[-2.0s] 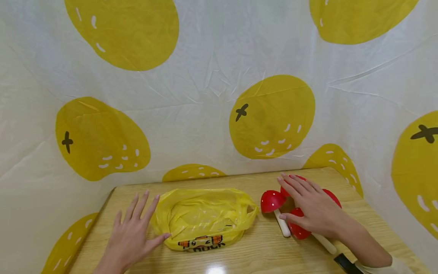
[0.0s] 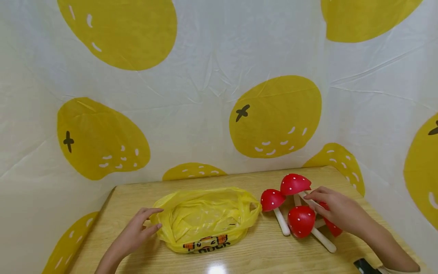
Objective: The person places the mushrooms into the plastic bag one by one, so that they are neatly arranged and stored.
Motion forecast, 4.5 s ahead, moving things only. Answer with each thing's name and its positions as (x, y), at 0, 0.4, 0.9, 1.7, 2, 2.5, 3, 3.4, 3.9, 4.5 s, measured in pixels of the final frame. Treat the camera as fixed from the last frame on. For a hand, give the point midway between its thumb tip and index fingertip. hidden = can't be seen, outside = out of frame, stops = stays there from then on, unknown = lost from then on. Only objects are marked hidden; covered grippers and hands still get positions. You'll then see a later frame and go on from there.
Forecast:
red-capped toy mushroom: (298, 187) (298, 187) (297, 186) (294, 184) (294, 187) (293, 190) (289, 185) (279, 181) (270, 182) (249, 184)
right hand: (312, 207) (311, 208) (309, 206) (308, 200) (308, 200) (307, 201) (298, 196) (289, 192) (279, 190) (259, 193)

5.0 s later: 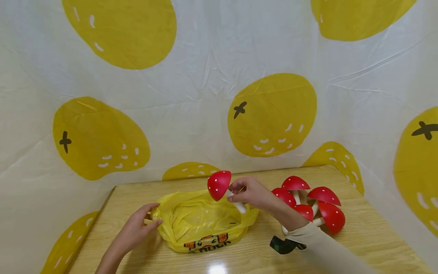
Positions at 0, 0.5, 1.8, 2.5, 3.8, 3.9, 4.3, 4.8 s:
red-capped toy mushroom: (223, 189) (200, 205) (180, 205) (181, 206) (185, 210) stops
right hand: (233, 198) (210, 214) (182, 217) (183, 218) (200, 222) (204, 220) (226, 210) (241, 208)

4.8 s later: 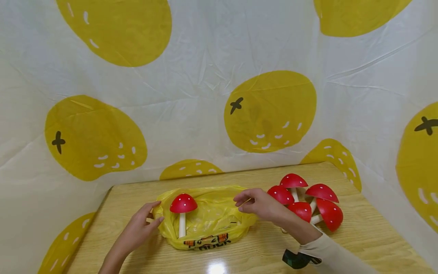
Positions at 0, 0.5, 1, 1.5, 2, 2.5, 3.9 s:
red-capped toy mushroom: (281, 199) (281, 199) (281, 199) (281, 199) (274, 202) (269, 197) (262, 189)
right hand: (240, 207) (256, 206) (274, 200) (296, 192) (286, 197) (283, 195) (273, 202)

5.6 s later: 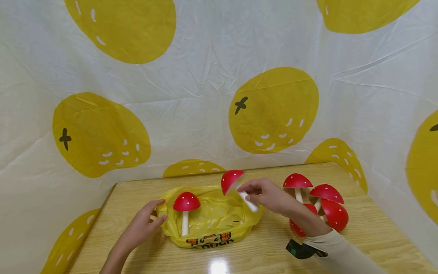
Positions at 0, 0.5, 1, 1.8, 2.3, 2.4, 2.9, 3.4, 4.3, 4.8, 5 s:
red-capped toy mushroom: (236, 186) (224, 199) (216, 199) (208, 197) (211, 207) (211, 206) (213, 203) (213, 200) (211, 197) (213, 202) (214, 203)
right hand: (246, 196) (231, 209) (222, 209) (214, 211) (215, 227) (215, 227) (216, 223) (216, 221) (214, 215) (213, 222) (215, 225)

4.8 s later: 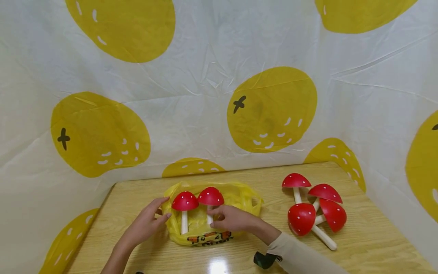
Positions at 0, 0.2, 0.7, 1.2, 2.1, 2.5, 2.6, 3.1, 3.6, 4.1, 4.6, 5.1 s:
red-capped toy mushroom: (307, 223) (307, 223) (307, 223) (307, 223) (307, 223) (307, 223) (307, 223) (307, 223) (307, 223) (303, 225) (296, 217) (276, 204)
right hand: (211, 222) (212, 224) (227, 220) (251, 213) (304, 211) (316, 216) (319, 218) (326, 227) (322, 238) (316, 245) (307, 232) (286, 217)

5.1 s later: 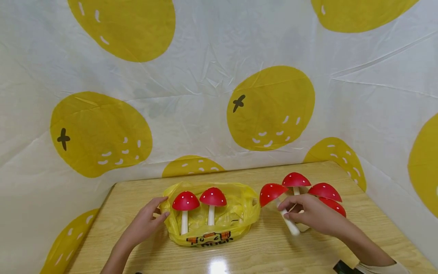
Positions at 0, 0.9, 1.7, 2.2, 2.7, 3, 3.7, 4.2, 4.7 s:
red-capped toy mushroom: (276, 202) (236, 194) (239, 198) (238, 199) (240, 200) stops
right hand: (286, 216) (240, 205) (239, 211) (239, 213) (239, 221) (240, 223) (238, 225) (256, 213) (287, 201)

